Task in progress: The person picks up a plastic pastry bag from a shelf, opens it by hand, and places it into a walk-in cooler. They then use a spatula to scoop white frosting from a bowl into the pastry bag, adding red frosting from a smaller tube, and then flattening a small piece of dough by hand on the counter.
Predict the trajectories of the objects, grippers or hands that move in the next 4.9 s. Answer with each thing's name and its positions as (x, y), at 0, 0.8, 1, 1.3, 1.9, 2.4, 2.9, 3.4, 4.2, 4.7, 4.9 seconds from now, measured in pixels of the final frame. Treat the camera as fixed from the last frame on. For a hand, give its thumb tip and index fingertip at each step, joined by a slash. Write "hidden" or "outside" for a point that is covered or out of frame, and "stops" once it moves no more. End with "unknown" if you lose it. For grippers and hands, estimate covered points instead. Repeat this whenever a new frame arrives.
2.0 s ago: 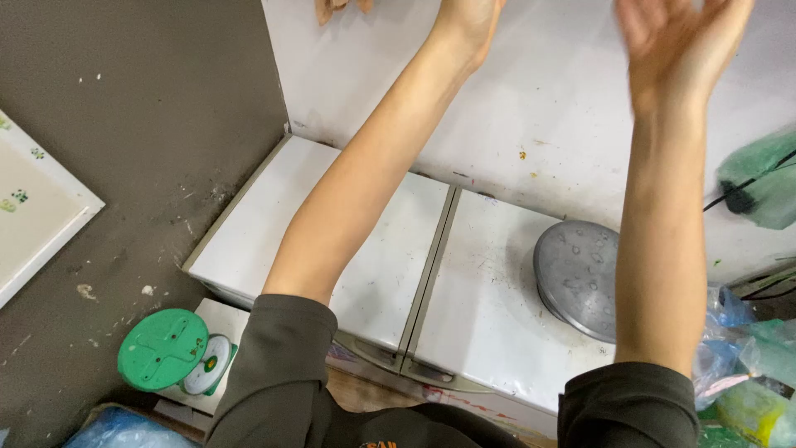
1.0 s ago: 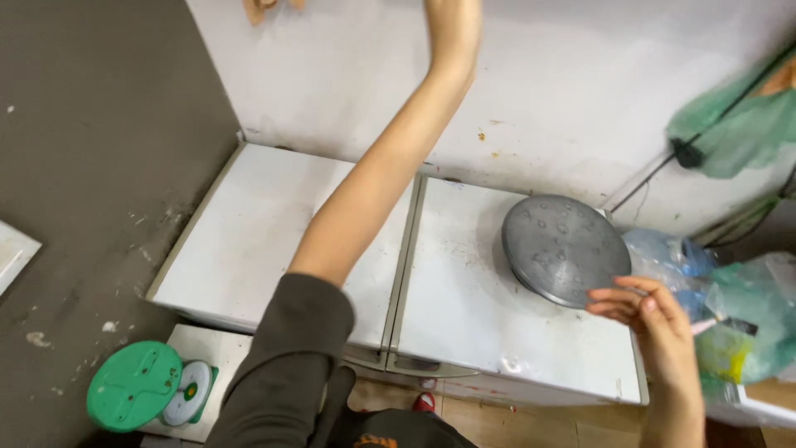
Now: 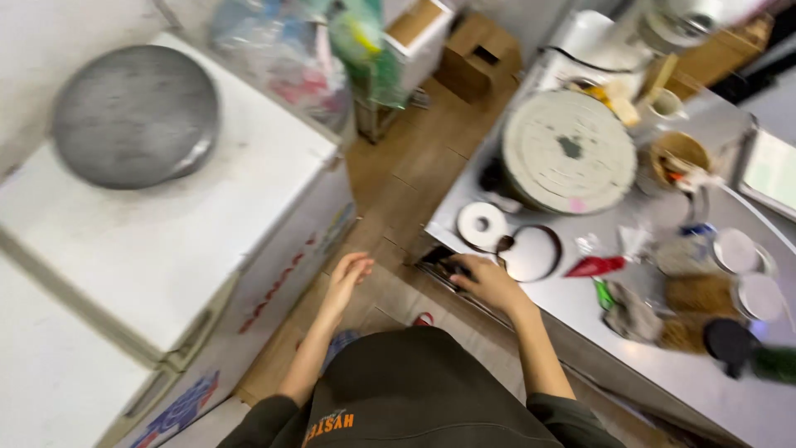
white spool of brown ribbon: (481, 225) (488, 222) (522, 218) (578, 192) (604, 181) (547, 213) (602, 222) (778, 241) outside outside outside
left hand: (361, 264)/(366, 257) (474, 226)/(463, 217) (500, 226)/(507, 208) (542, 224)/(562, 189) (560, 213)/(593, 192) (529, 216)/(546, 194) (572, 247)/(602, 217) (731, 278)/(770, 239) (789, 219)/outside (781, 234)/outside (786, 233)/outside
right hand: (453, 278)/(455, 259) (537, 279)/(550, 256) (504, 241)/(528, 201) (546, 200)/(568, 175) (582, 202)/(574, 177) (534, 221)/(560, 171) (571, 240)/(623, 202) (722, 242)/(751, 229) (754, 228)/outside (780, 227)/(769, 204) (785, 233)/(781, 214)

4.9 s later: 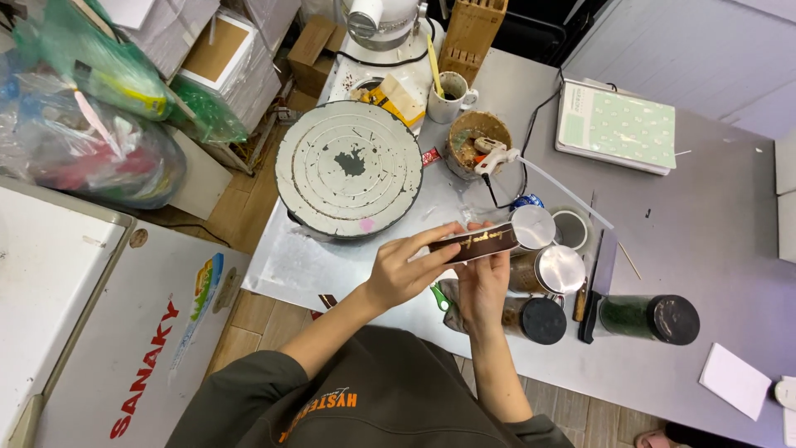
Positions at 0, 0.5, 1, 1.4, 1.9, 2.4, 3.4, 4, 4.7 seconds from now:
white spool of brown ribbon: (474, 243) (459, 242) (445, 273) (641, 252) (581, 225) (567, 218) stops
brown tub holding a glue gun: (476, 144) (476, 144) (476, 144) (476, 144) (476, 144) (476, 144) (473, 121) (511, 104) (505, 100)
red piping bag: (431, 278) (431, 278) (431, 278) (431, 278) (431, 278) (432, 267) (429, 254) (428, 262) (430, 268)
left hand: (451, 265)/(456, 244) (451, 251)/(449, 216) (456, 246)/(457, 212) (407, 251)/(417, 228) (417, 265)/(423, 247) (412, 274)/(419, 258) (428, 269)/(430, 254) (417, 270)/(419, 256) (421, 278)/(422, 257)
right hand: (483, 247)/(484, 226) (443, 262)/(439, 239) (462, 270)/(460, 243) (655, 258)/(653, 245) (595, 226)/(606, 221) (468, 195)/(502, 178) (466, 135)/(490, 142) (516, 120)/(540, 108) (526, 99)/(541, 94)

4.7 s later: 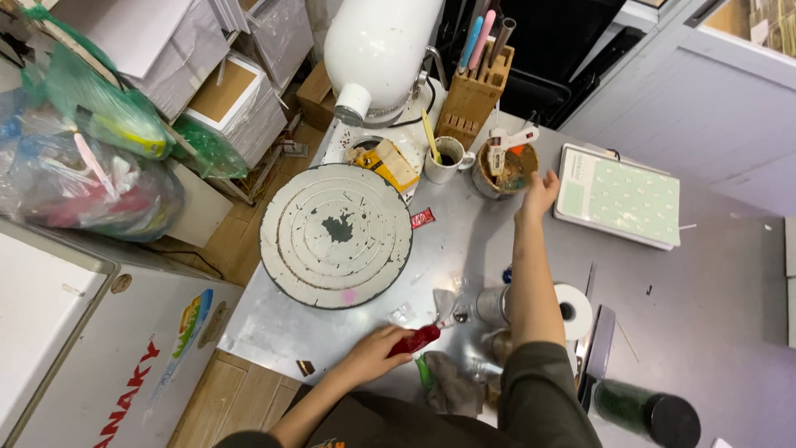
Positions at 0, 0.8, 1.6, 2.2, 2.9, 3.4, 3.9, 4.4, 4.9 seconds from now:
red piping bag: (419, 339) (434, 331) (486, 220) stops
red KitKat wrapper: (422, 218) (422, 218) (422, 218) (422, 218) (422, 218) (422, 218) (443, 221) hidden hidden
clear plastic scraps: (400, 315) (400, 315) (390, 321) (383, 326) (434, 349) (453, 343) (471, 337) (487, 332) (440, 337)
left hand: (408, 358)/(411, 332) (416, 350)/(418, 331) (401, 311)/(422, 290) (390, 337)/(394, 313) (431, 334)/(439, 328) (439, 337)/(440, 332) (445, 238)/(445, 231) (452, 273)/(456, 264) (441, 345)/(441, 344)
right hand: (533, 170)/(549, 165) (437, 383)/(441, 357) (450, 297)/(444, 280) (419, 306)/(420, 294) (442, 352)/(440, 340) (474, 377)/(484, 356) (478, 357)/(477, 349) (495, 332)/(499, 325) (461, 320)/(445, 315)

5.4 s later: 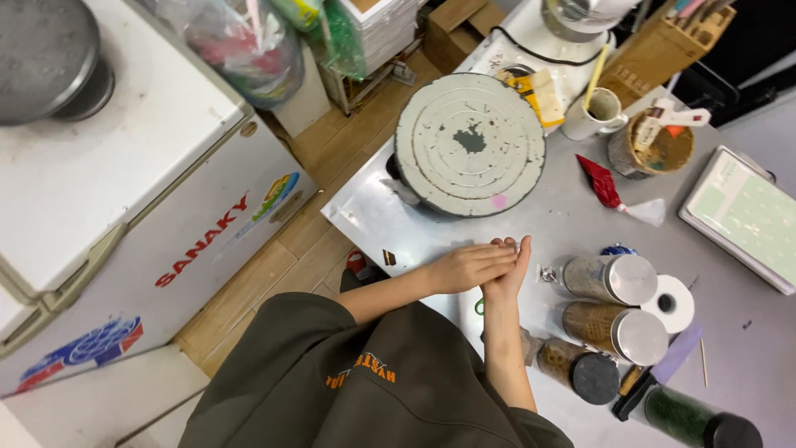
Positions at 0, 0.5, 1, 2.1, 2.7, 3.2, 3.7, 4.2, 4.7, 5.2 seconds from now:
chipped white cake turntable: (470, 143) (470, 143) (470, 143) (490, 142) (462, 214) (485, 206) stops
yellow tissue pack: (537, 96) (537, 96) (537, 96) (537, 96) (537, 96) (557, 71) (530, 63) (399, 99) (407, 99) (409, 99)
small brown ribbon scrap: (389, 258) (382, 257) (432, 261) hidden hidden hidden hidden hidden hidden hidden
left hand: (495, 273)/(505, 267) (383, 263)/(384, 251) (438, 264)/(437, 259) (471, 124)/(468, 98) (428, 163)/(422, 146) (521, 113)/(545, 82) (508, 91)/(514, 61) (395, 133)/(385, 114) (400, 140)/(397, 118) (402, 144)/(396, 121)
right hand: (528, 239)/(509, 248) (551, 262)/(538, 279) (524, 283)/(525, 288) (574, 226)/(560, 243) (584, 153)/(564, 171) (579, 144)/(562, 159) (588, 107)/(563, 124) (550, 36)/(557, 44) (557, 45)/(555, 53) (525, 48)/(539, 47)

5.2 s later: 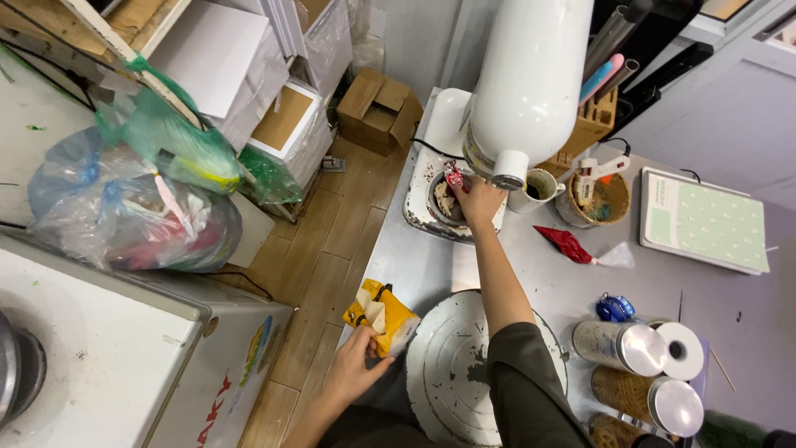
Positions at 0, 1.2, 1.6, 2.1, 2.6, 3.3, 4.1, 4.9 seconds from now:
chipped white cake turntable: (481, 373) (481, 373) (481, 373) (481, 373) (482, 357) (496, 361) (493, 367) (486, 337)
yellow tissue pack: (382, 319) (408, 303) (466, 229) (501, 181) (459, 198) stops
red KitKat wrapper: (454, 178) (487, 186) (504, 193) (504, 193) (504, 193) (512, 192) hidden hidden
left hand: (391, 358)/(377, 338) (417, 344)/(402, 322) (471, 265)/(466, 240) (517, 212)/(507, 185) (420, 378)/(405, 352) (434, 323)/(416, 297) (434, 349)/(413, 321) (401, 323)/(390, 329)
right hand: (457, 186)/(469, 180) (493, 186)/(496, 189) (528, 204)/(528, 205) (572, 293)/(568, 283) (545, 359)/(563, 345) (512, 197)/(513, 198) (515, 214)/(510, 211) (520, 386)/(560, 366)

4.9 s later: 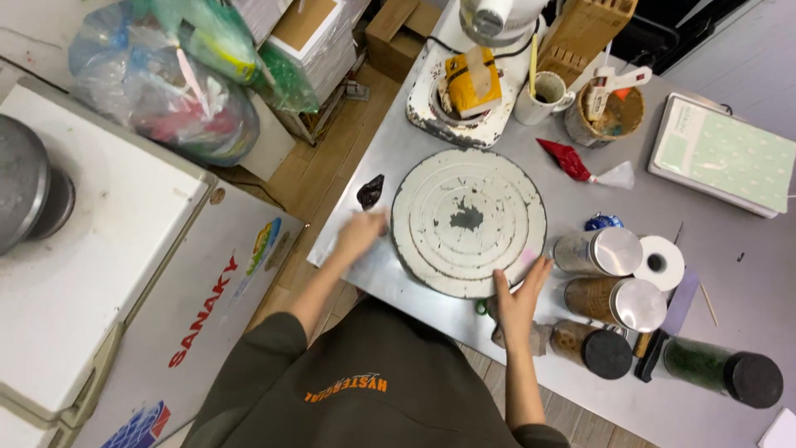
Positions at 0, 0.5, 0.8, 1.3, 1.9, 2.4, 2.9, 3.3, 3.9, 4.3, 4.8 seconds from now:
dark brown piping bag: (371, 192) (342, 188) (393, 246) (583, 175) (648, 97) stops
chipped white cake turntable: (468, 221) (432, 228) stops
silver-lidded jar with pale contents: (598, 251) (598, 251) (598, 251) (598, 251) (598, 251) (598, 251) (598, 251) (623, 179) (642, 177) (653, 192) (653, 192)
silver-lidded jar with golden contents: (616, 301) (616, 301) (616, 301) (616, 301) (616, 301) (616, 301) (616, 301) (642, 234) (647, 229) (650, 241) (650, 241)
black-lidded jar with brown contents: (592, 348) (592, 348) (592, 348) (592, 348) (592, 348) (592, 348) (592, 348) (613, 283) (644, 276) (647, 288) (647, 288)
grey-brown rag: (529, 336) (529, 336) (529, 336) (529, 336) (529, 336) (529, 336) (529, 336) (529, 336) (529, 336) (503, 267) (547, 290)
left hand: (386, 217)/(377, 225) (345, 190)/(344, 191) (394, 234)/(402, 240) (403, 286)/(413, 283) (375, 324)/(383, 316) (343, 366)/(351, 355) (399, 351)/(407, 338) (613, 209)/(576, 154) (634, 188)/(606, 153) (501, 283)/(520, 262) (557, 273)/(548, 265)
right hand: (498, 272)/(543, 256) (505, 286)/(525, 265) (467, 295)/(488, 273) (561, 205)/(592, 179) (480, 291)/(489, 278) (476, 285)/(489, 286) (516, 265)/(512, 257) (548, 282)/(568, 259) (568, 271)/(588, 251) (546, 256)/(565, 228) (546, 218)/(556, 195)

